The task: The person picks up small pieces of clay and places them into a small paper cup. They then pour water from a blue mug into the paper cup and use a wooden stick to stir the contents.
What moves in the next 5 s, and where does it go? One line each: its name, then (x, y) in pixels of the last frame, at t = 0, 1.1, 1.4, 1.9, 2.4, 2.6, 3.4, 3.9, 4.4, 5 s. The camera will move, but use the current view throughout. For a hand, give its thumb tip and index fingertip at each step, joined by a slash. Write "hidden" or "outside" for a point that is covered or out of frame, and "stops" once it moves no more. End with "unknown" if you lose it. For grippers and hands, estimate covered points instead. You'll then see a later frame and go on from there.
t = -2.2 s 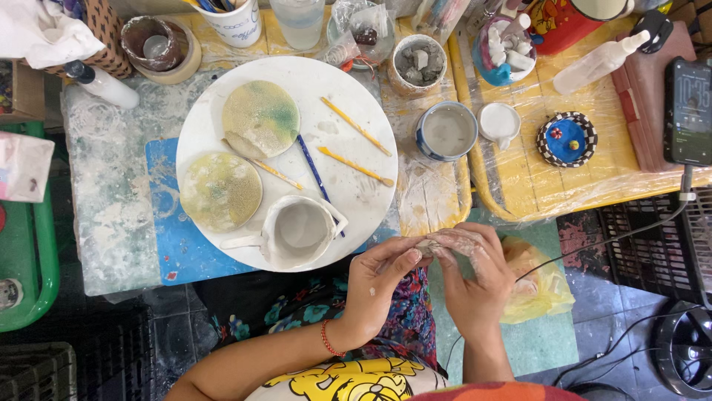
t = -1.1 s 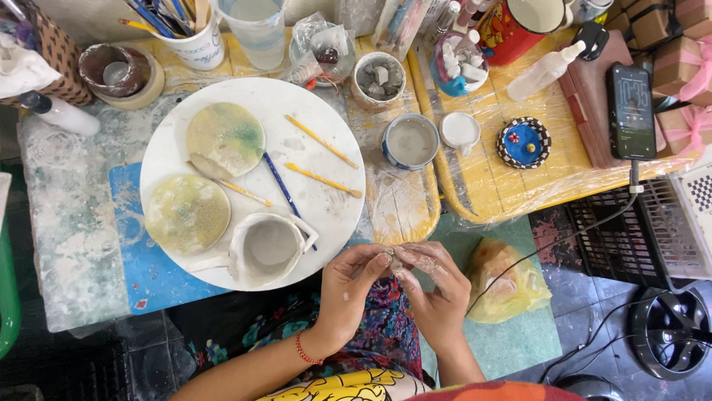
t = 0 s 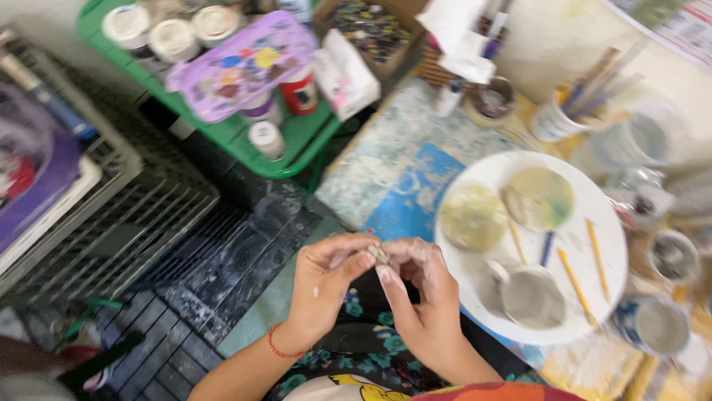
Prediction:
small grey clay lump: (378, 255) (274, 218) (276, 213) (245, 209) (243, 198) (245, 202) (244, 208) (247, 210) (248, 211) (244, 201)
left hand: (370, 257)/(375, 246) (249, 227)/(276, 209) (262, 220)/(279, 197) (238, 210)/(252, 197) (239, 209)/(248, 195) (242, 208)/(252, 193) (257, 211)/(265, 205) (244, 212)/(265, 202) (250, 218)/(263, 204) (239, 211)/(253, 191)
right hand: (383, 271)/(387, 249) (280, 216)/(280, 208) (284, 204)/(276, 203) (242, 230)/(233, 201) (251, 192)/(241, 184) (248, 194)/(235, 187) (243, 223)/(219, 198) (246, 217)/(234, 203) (242, 229)/(217, 204) (238, 198)/(210, 183)

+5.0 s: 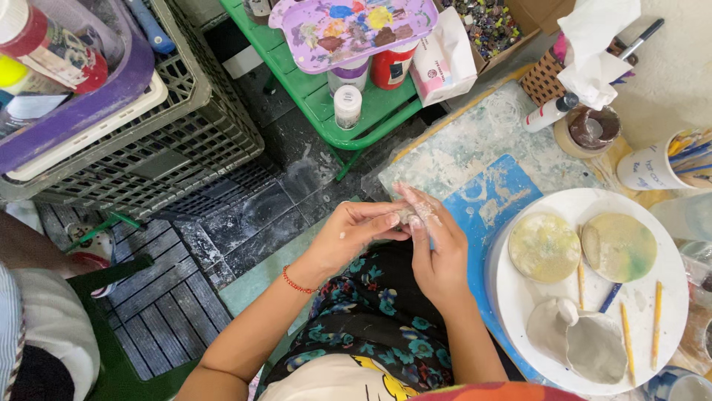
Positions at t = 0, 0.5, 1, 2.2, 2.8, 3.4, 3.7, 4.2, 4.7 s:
small grey clay lump: (408, 217) (398, 228) (396, 223) (409, 259) (406, 256) (435, 241) (451, 231) (447, 227) (449, 237)
left hand: (391, 218)/(409, 207) (393, 240)/(408, 225) (393, 227)/(402, 221) (402, 281)/(418, 248) (412, 277)/(419, 248) (427, 255)/(448, 230) (429, 260)/(464, 218) (451, 246)/(472, 214) (450, 245)/(460, 230)
right hand: (414, 216)/(406, 189) (406, 245)/(389, 202) (403, 236)/(405, 194) (427, 271)/(405, 256) (423, 254)/(405, 261) (414, 240)/(410, 228) (458, 226)/(430, 240) (458, 231)/(415, 226) (470, 239)/(426, 227)

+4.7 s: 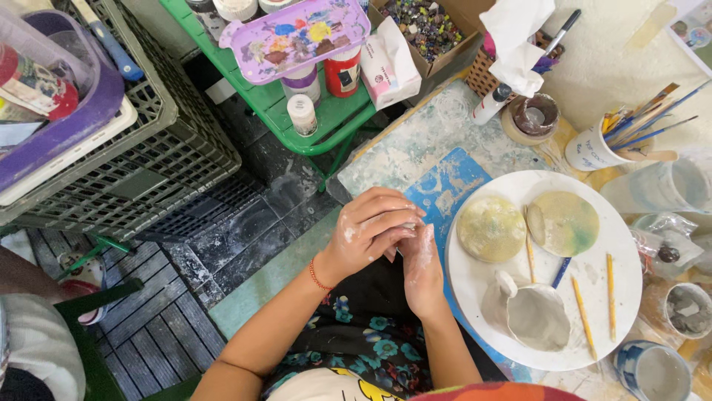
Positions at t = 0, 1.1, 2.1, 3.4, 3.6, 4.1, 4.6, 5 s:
small grey clay lump: (409, 226) (466, 245) (467, 255) (476, 173) (476, 177) (484, 170) (478, 162) (481, 163)
white round turntable: (545, 270) (545, 273) (497, 226) (467, 206) stops
left hand: (409, 233)/(413, 217) (460, 210)/(470, 214) (410, 180)/(423, 177) (462, 151)/(475, 148) (472, 170)/(483, 159) (475, 168)/(489, 158) (464, 159)/(476, 162) (474, 161)/(484, 159)
right hand: (431, 227)/(391, 221) (486, 247)/(458, 265) (459, 257)/(464, 237) (489, 180)/(491, 168) (482, 180)/(484, 167) (491, 171)/(487, 151) (489, 181)/(480, 142) (471, 182)/(483, 136)

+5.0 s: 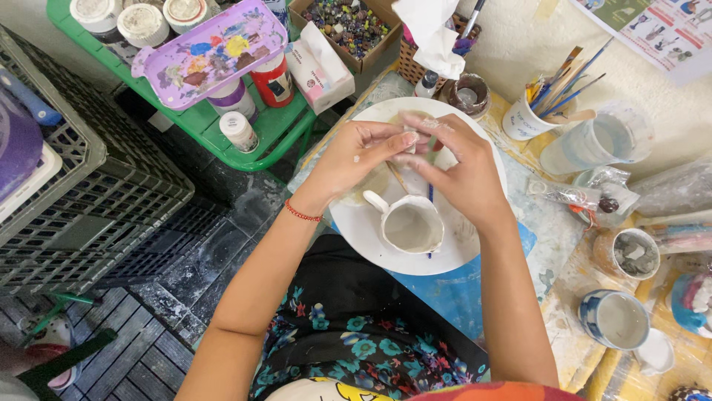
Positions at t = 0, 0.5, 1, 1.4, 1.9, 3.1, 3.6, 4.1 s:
small grey clay lump: (413, 144) (420, 144) (476, 157) (477, 168) (519, 183) hidden (491, 174) (491, 174)
small clay pitcher: (412, 226) (412, 226) (412, 226) (412, 226) (412, 226) (412, 226) (412, 226) (422, 244)
paper cup of clay scraps: (629, 254) (629, 254) (629, 254) (629, 254) (629, 254) (636, 262) (525, 241) (511, 240)
left hand: (407, 142)/(420, 140) (412, 145)/(430, 144) (462, 167)/(459, 166) (466, 173)/(465, 160) (521, 199)/(527, 175) (590, 251)/(619, 235) (422, 300)/(481, 220) (392, 268)/(444, 225)
right hand: (408, 164)/(408, 117) (417, 158)/(418, 132) (479, 169)/(479, 152) (479, 188)/(486, 164) (520, 197)/(527, 175) (594, 261)/(654, 235) (490, 258)/(534, 198) (480, 261)/(517, 196)

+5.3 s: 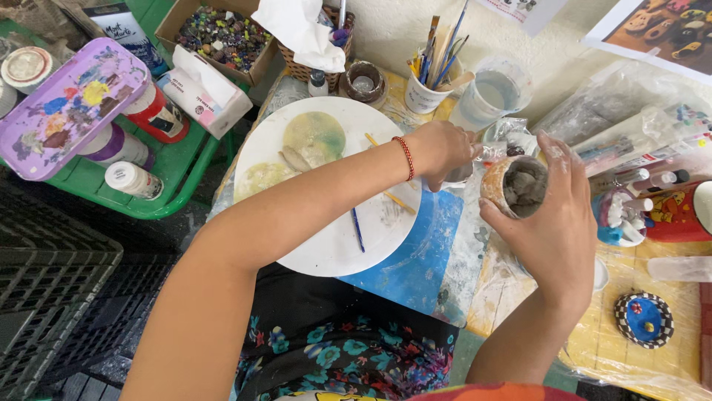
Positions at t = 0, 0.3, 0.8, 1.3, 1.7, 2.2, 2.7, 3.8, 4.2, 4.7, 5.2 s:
small clay pitcher: (454, 169) (438, 162) stops
paper cup of clay scraps: (517, 187) (484, 187) (401, 213) (351, 216) (340, 221) (350, 228) (368, 229) (349, 235) stops
blue sculpting tool: (357, 228) (357, 228) (346, 197) (355, 178) stops
pale clay scrap: hidden hidden hidden hidden (340, 212) (340, 212) (369, 220) (361, 220) (358, 225) (358, 225) (347, 222)
left hand: (430, 186)/(469, 153) (437, 185)/(477, 126) (356, 221)/(362, 195) (343, 249)/(334, 178) (361, 255)/(322, 173) (372, 256)/(337, 182) (385, 260)/(358, 185) (358, 223)/(360, 215) (353, 225)/(359, 233) (360, 226)/(357, 215) (344, 223)/(338, 217)
right hand: (485, 204)/(543, 136) (452, 204)/(509, 135) (382, 243)/(407, 159) (341, 248)/(353, 167) (333, 247)/(340, 188) (352, 223)/(353, 200) (375, 235)/(378, 212) (375, 213)/(369, 215) (371, 214)/(371, 228) (366, 202)/(361, 218) (360, 224)/(365, 221)

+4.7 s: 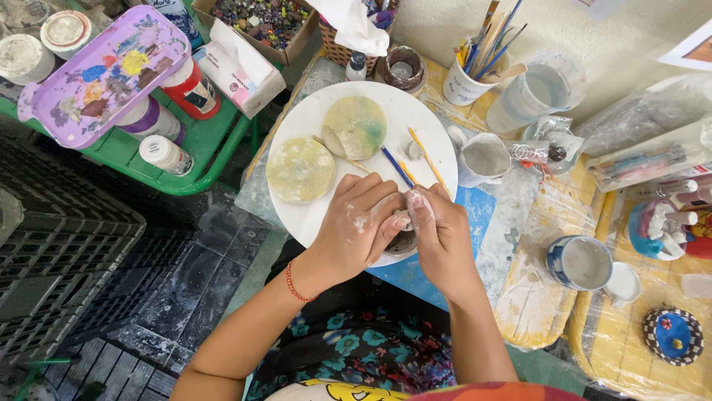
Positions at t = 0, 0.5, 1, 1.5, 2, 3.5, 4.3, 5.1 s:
pale clay scrap: (405, 218) (393, 215) (389, 213) (390, 213) stops
left hand: (408, 220)/(402, 208) (390, 216)/(382, 209) (386, 213)/(379, 207) (385, 211)/(379, 211) (388, 212)/(383, 210) stops
right hand: (414, 195)/(404, 211) (403, 217)/(409, 214) (399, 217)/(406, 218) (400, 225)/(401, 214) (399, 233)/(403, 217) (405, 224)/(407, 206) (410, 210)/(416, 209) (411, 223)/(410, 213)

